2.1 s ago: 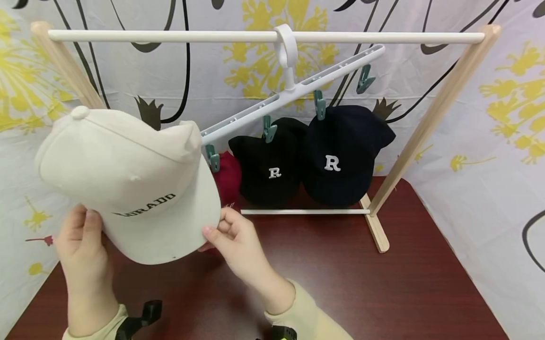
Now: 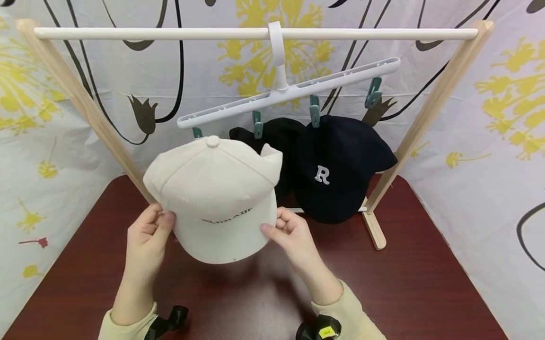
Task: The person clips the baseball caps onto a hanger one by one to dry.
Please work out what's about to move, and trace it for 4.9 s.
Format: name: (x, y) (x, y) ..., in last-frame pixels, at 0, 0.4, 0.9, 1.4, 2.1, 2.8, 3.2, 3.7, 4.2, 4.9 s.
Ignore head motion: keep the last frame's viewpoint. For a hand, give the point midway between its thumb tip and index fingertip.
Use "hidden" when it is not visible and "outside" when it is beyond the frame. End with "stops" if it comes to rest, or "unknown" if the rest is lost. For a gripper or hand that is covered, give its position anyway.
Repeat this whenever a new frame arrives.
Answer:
white baseball cap: (217, 196) (232, 199) (253, 200) (281, 195) (308, 188) (345, 180) (376, 177) (420, 180) (442, 181) (441, 182)
left hand: (179, 213) (193, 214) (215, 212) (239, 203) (262, 197) (293, 197) (316, 198) (350, 206) (372, 207) (382, 211)
right hand: (267, 226) (278, 225) (296, 227) (321, 224) (348, 216) (391, 210) (420, 208) (468, 207) (494, 218) (497, 216)

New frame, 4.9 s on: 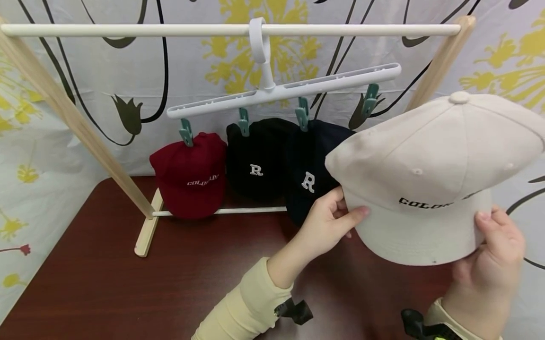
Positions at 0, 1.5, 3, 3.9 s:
white baseball cap: (428, 177) (409, 187) (371, 193) (359, 197)
left hand: (371, 207) (364, 212) (339, 216) (331, 218)
right hand: (482, 209) (462, 205) (418, 96) (362, 73)

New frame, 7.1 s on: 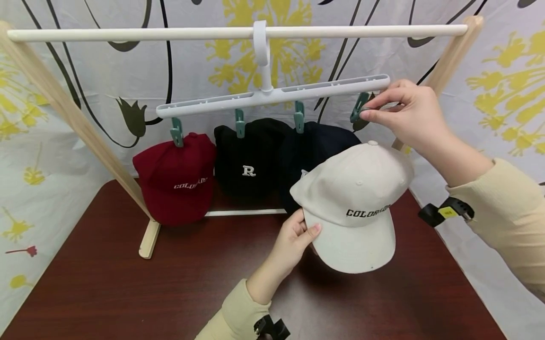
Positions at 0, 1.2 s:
white baseball cap: (353, 204) (342, 200)

